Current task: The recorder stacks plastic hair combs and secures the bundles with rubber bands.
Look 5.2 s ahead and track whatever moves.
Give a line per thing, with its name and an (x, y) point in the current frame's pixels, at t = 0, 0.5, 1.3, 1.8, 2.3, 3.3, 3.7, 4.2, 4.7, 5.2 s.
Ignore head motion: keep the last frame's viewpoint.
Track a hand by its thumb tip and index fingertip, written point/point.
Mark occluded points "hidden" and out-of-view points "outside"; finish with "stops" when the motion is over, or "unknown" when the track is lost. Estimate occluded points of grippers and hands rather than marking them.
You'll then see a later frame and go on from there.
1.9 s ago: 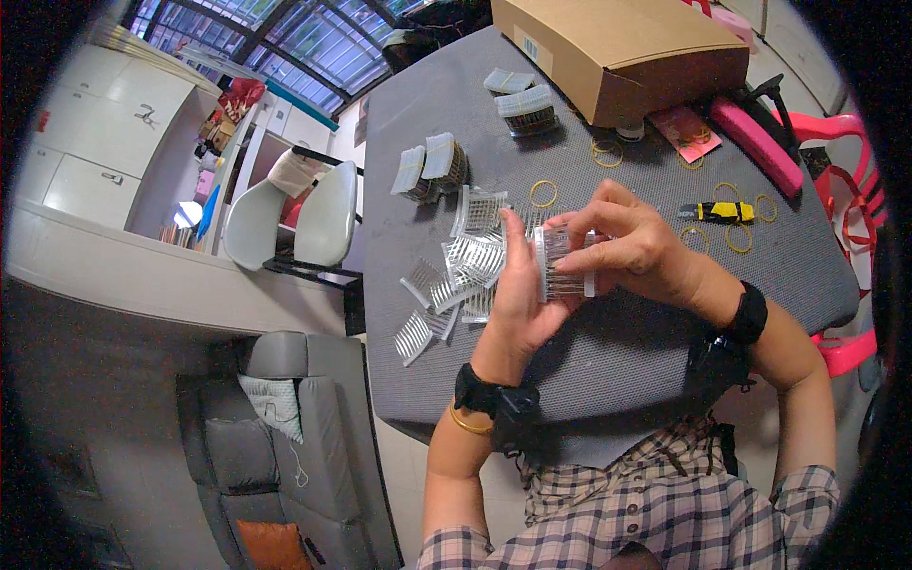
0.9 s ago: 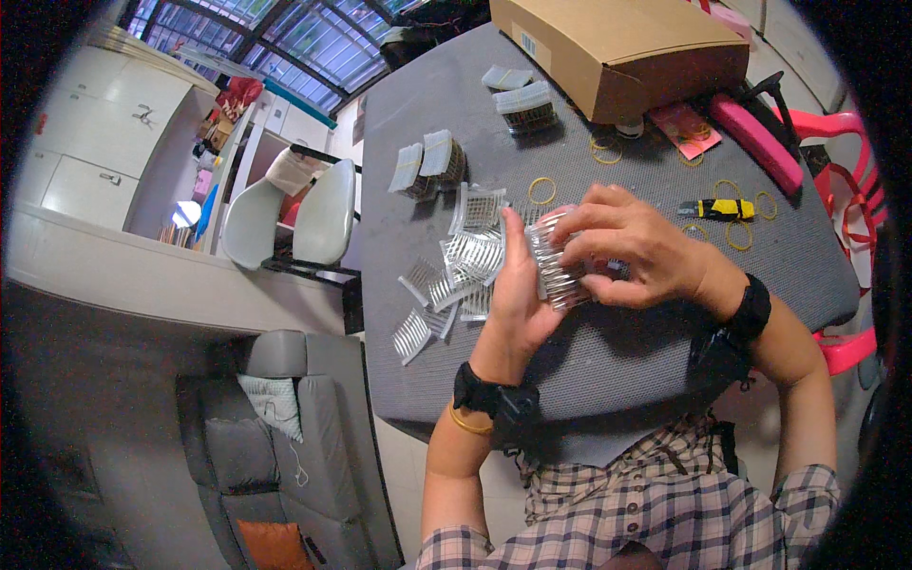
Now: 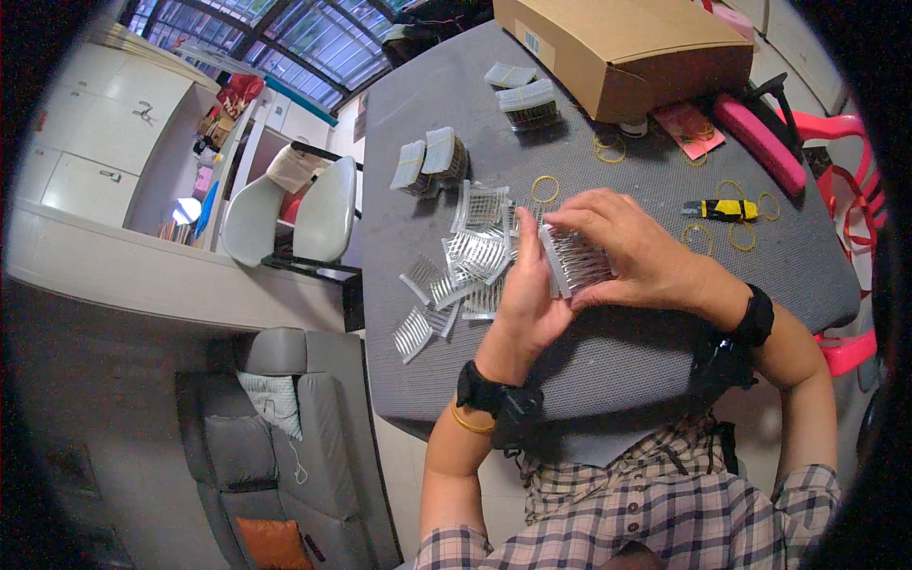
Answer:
stack of clear hair combs: (574, 262) (570, 266) (575, 270) (578, 270) (572, 261) (572, 263) (567, 258) (571, 266) (572, 266) (543, 248)
left hand: (517, 209)/(590, 208) (507, 208)/(588, 209) (522, 209)/(593, 218) (526, 209)/(589, 215) (529, 209)/(592, 212) (525, 212)/(581, 211) (513, 212)/(574, 208) (526, 212)/(583, 214) (528, 213)/(585, 217) (482, 214)/(542, 201)
right hand: (584, 305)/(556, 217) (589, 299)/(560, 229) (591, 302)/(558, 233) (593, 292)/(563, 234) (595, 287)/(572, 219) (586, 295)/(556, 226) (594, 279)/(565, 198) (586, 303)/(560, 232) (583, 305)/(562, 233) (604, 254)/(590, 209)

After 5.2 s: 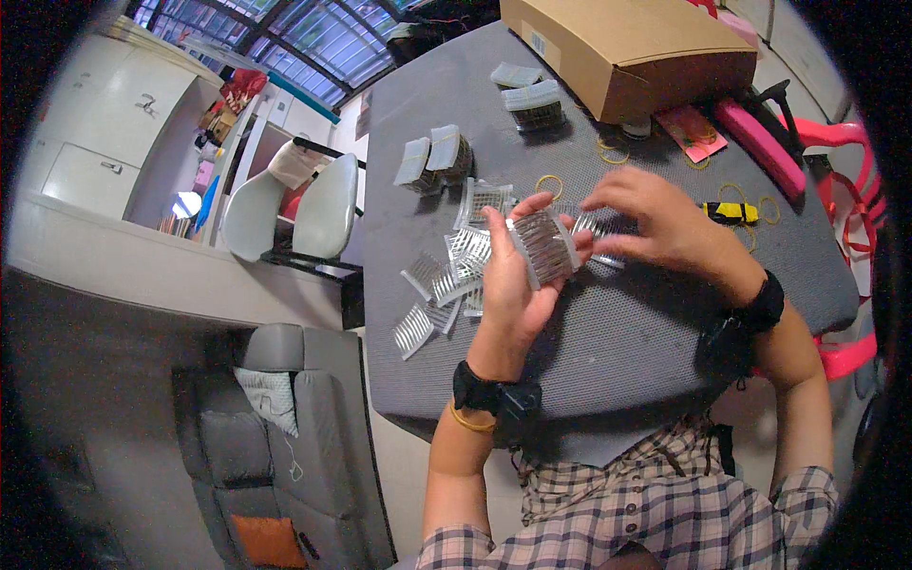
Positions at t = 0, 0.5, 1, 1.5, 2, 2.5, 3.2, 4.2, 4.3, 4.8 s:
stack of clear hair combs: (543, 247) (545, 253) (590, 283) (595, 298) (460, 232) (476, 257) (513, 256) (488, 250) (489, 251) (534, 271)
clear plastic hair comb: (598, 239) (590, 219) (587, 256) hidden hidden hidden hidden hidden hidden hidden
clear plastic hair comb: hidden hidden (533, 220) (533, 220) (533, 220) (524, 234) (484, 267) hidden hidden hidden
clear plastic hair comb: hidden hidden hidden (525, 253) (525, 253) (525, 253) (525, 253) (544, 223) stops
left hand: (482, 211)/(543, 199) (483, 213)/(541, 209) (537, 207)/(614, 238) (551, 210)/(622, 248) (396, 231)/(441, 199) (413, 240)/(465, 220) (463, 224)/(516, 207) (427, 237)/(472, 213) (427, 237)/(471, 213) (482, 223)/(538, 226)
right hand: (604, 254)/(591, 208) (613, 219)/(610, 201) (605, 249)/(589, 239) (597, 272)/(584, 255) (571, 245)/(568, 211) (560, 234)/(550, 216) (544, 275)/(521, 267) (563, 237)/(549, 198) (567, 234)/(551, 202) (576, 189)/(565, 179)

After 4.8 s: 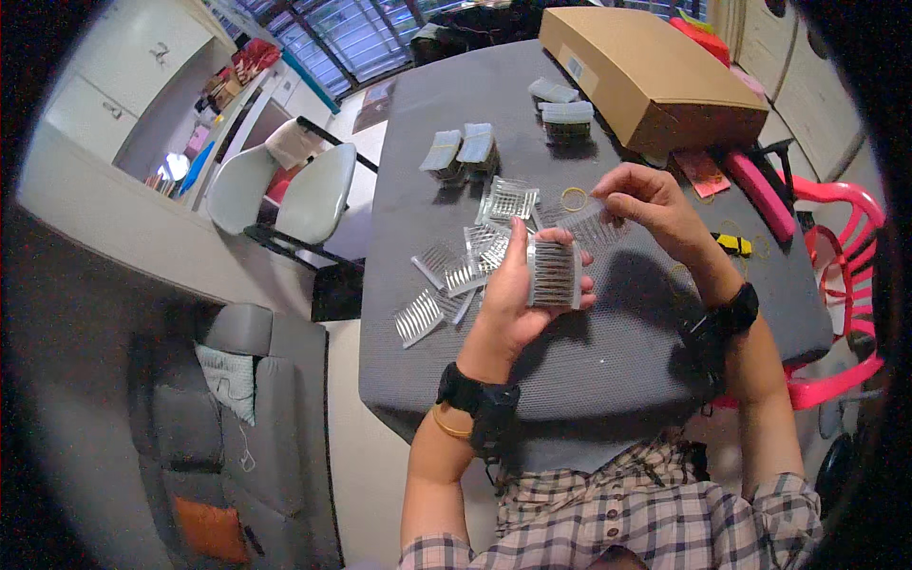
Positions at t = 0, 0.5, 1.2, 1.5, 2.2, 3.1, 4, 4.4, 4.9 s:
stack of clear hair combs: (553, 274) (577, 297) (578, 300) (481, 251) (509, 248) (524, 251) (483, 249) (507, 251) (521, 256)
clear plastic hair comb: (591, 228) (574, 277) (579, 290) hidden hidden hidden hidden hidden hidden
clear plastic hair comb: hidden hidden hidden (558, 227) (562, 203) (528, 246) hidden hidden hidden
clear plastic hair comb: hidden hidden hidden hidden hidden hidden (571, 223) (583, 194) (540, 220)
left hand: (510, 221)/(563, 232) (540, 224)/(598, 253) (544, 223)/(602, 258) (417, 233)/(475, 211) (443, 219)/(502, 208) (472, 216)/(522, 214) (419, 233)/(466, 215) (439, 225)/(493, 214) (462, 218)/(518, 217)
right hand: (609, 203)/(599, 192) (581, 259)/(574, 258) (575, 268)/(566, 248) (560, 232)/(562, 207) (588, 204)/(586, 203) (547, 260)/(561, 245) (577, 233)/(565, 192) (576, 184)/(575, 151) (560, 224)/(551, 197)

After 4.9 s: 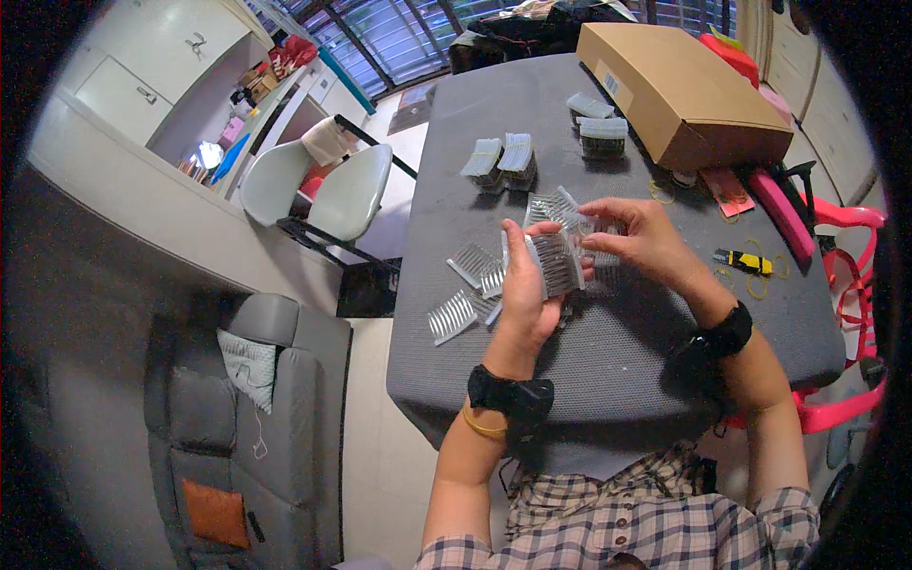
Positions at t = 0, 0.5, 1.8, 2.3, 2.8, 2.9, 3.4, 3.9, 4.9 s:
stack of clear hair combs: (554, 264) (546, 261) (549, 259) (558, 265) (546, 262) (546, 258) (534, 256) (550, 258) (517, 250)
clear plastic hair comb: (600, 278) (600, 278) (600, 278) (600, 278) (600, 278) (600, 278) (600, 252) (583, 241) hidden
left hand: (501, 224)/(554, 227) (492, 226)/(542, 223) (491, 227)/(547, 218) (509, 224)/(562, 227) (500, 222)/(551, 219) (491, 224)/(540, 217) (475, 229)/(525, 220) (497, 225)/(539, 221) (459, 229)/(500, 214)
right hand: (592, 236)/(586, 209) (588, 236)/(581, 210) (642, 217)/(641, 184) (589, 256)/(570, 233) (584, 267)/(560, 251) (583, 250)/(565, 224) (611, 248)/(612, 236) (593, 234)/(579, 209) (575, 272)/(568, 251)

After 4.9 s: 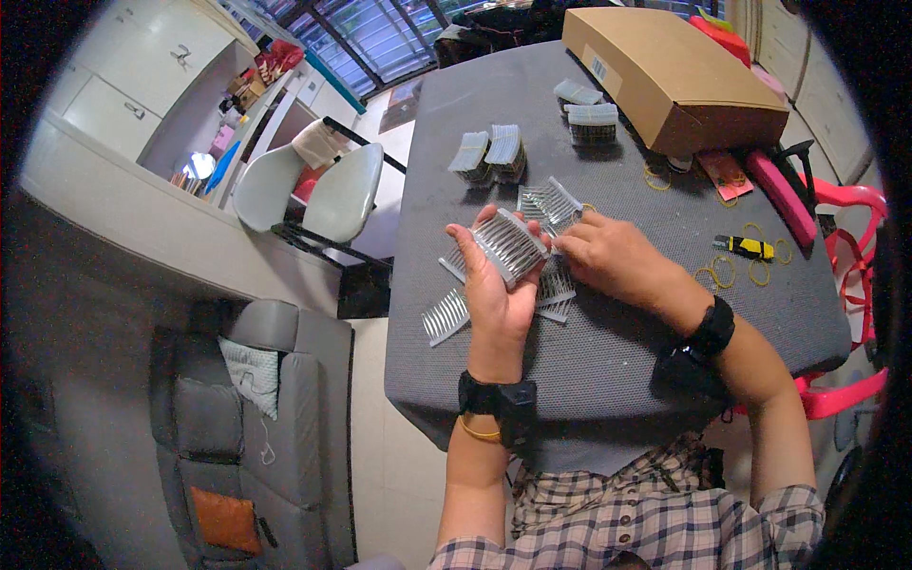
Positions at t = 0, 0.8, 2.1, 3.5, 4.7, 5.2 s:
stack of clear hair combs: (509, 247) (542, 247) (530, 243) (540, 257) (508, 240) (536, 246)
clear plastic hair comb: (553, 249) (547, 228) hidden hidden hidden hidden
clear plastic hair comb: (560, 202) (560, 202) (590, 185) hidden hidden hidden
clear plastic hair comb: hidden hidden hidden hidden (590, 226) (633, 201)
left hand: (447, 228)/(490, 210) (493, 217)/(533, 205) (471, 223)/(514, 208) (505, 219)/(535, 208) (448, 223)/(493, 202) (478, 218)/(525, 205)
right hand: (570, 265)/(562, 244) (569, 234)/(559, 214) (598, 194)/(592, 170) (545, 268)/(535, 209) (602, 271)/(586, 231) (618, 213)/(611, 200)

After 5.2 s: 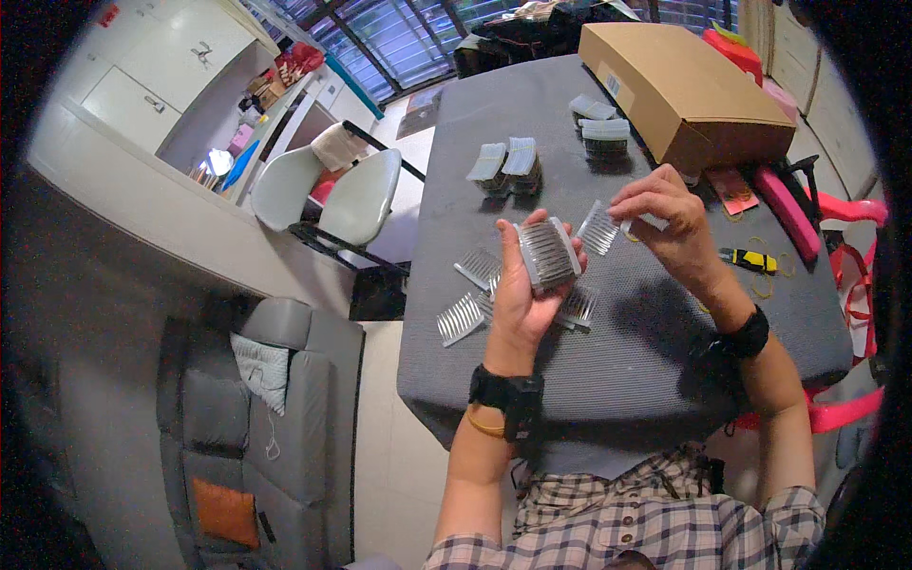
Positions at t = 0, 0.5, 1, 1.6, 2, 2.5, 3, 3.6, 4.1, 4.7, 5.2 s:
stack of clear hair combs: (547, 254) (568, 262) (549, 255) (547, 256) (561, 257) (575, 259) (501, 250) (519, 248) (550, 252) (557, 255) (516, 244)
clear plastic hair comb: (640, 214) (570, 261) hidden hidden hidden hidden hidden hidden hidden hidden hidden
clear plastic hair comb: (598, 228) (598, 228) (600, 230) (638, 200) (597, 242) (584, 254) hidden hidden hidden hidden hidden
clear plastic hair comb: hidden hidden hidden hidden hidden hidden (558, 283) (579, 272) (566, 233) (568, 244) hidden
left hand: (494, 225)/(538, 215) (520, 224)/(568, 223) (497, 226)/(538, 215) (498, 226)/(537, 216) (527, 222)/(556, 220) (569, 233)/(577, 229) (445, 234)/(485, 215) (464, 232)/(507, 210) (510, 226)/(546, 213) (524, 227)/(555, 218) (465, 230)/(504, 208)
right hand: (625, 225)/(619, 212) (590, 272)/(580, 262) (609, 236)/(592, 195) (629, 187)/(628, 177) (597, 224)/(592, 217) (596, 229)/(597, 219) (569, 297)/(573, 264) (604, 269)/(599, 255) (592, 248)/(582, 231) (583, 262)/(576, 224) (573, 289)/(575, 247)

